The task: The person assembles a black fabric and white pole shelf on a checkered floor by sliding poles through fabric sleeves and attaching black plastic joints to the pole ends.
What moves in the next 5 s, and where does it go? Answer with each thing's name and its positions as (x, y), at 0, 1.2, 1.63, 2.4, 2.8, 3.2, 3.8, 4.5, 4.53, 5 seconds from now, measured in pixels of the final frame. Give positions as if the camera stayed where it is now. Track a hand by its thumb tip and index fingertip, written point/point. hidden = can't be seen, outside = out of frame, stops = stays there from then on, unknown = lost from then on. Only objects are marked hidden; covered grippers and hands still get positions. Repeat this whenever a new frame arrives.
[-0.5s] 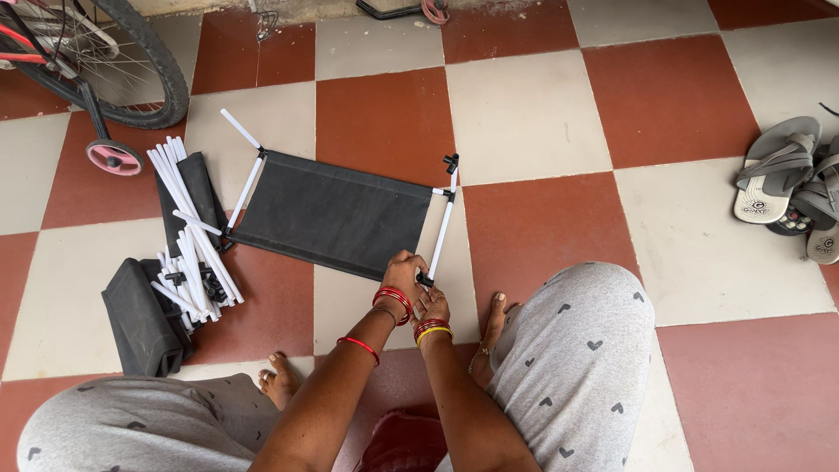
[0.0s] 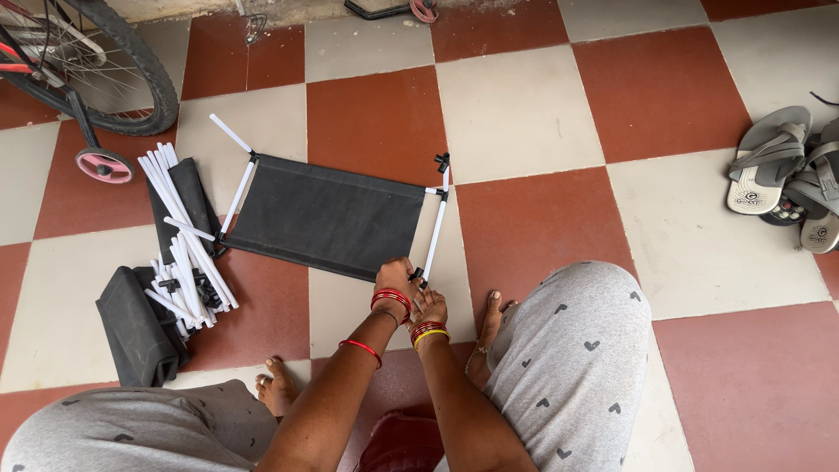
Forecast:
black fabric shelf with white poles: (328, 218) (311, 219) stops
black plastic joint: (417, 275) (377, 258) (304, 262) (195, 296) (180, 321) hidden hidden hidden hidden hidden
left hand: (420, 281)/(411, 275) (368, 257)/(365, 261) (301, 269)/(305, 270) (198, 299)/(206, 300) (181, 323)/(190, 323) (188, 322)/(192, 320) (240, 287)/(241, 283) (353, 264)/(353, 262) (359, 265)/(359, 264) (412, 280)/(407, 279)
right hand: (437, 294)/(420, 283) (393, 263)/(388, 260) (326, 304)/(325, 276) (274, 331)/(271, 310) (285, 325)/(283, 308) (291, 324)/(291, 309) (304, 303)/(304, 290) (371, 236)/(366, 233) (376, 234)/(371, 231) (435, 196)/(442, 205)

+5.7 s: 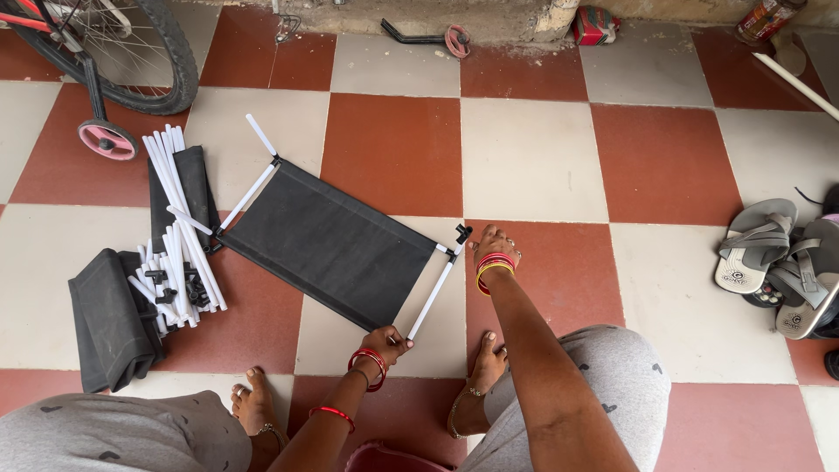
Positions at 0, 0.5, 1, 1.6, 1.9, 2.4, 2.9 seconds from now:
right hand: (471, 244)/(487, 236) (470, 237)/(476, 230) (464, 237)/(471, 231) (455, 235)/(476, 234) (460, 234)/(471, 233) (459, 235)/(477, 247) (462, 231)/(480, 245)

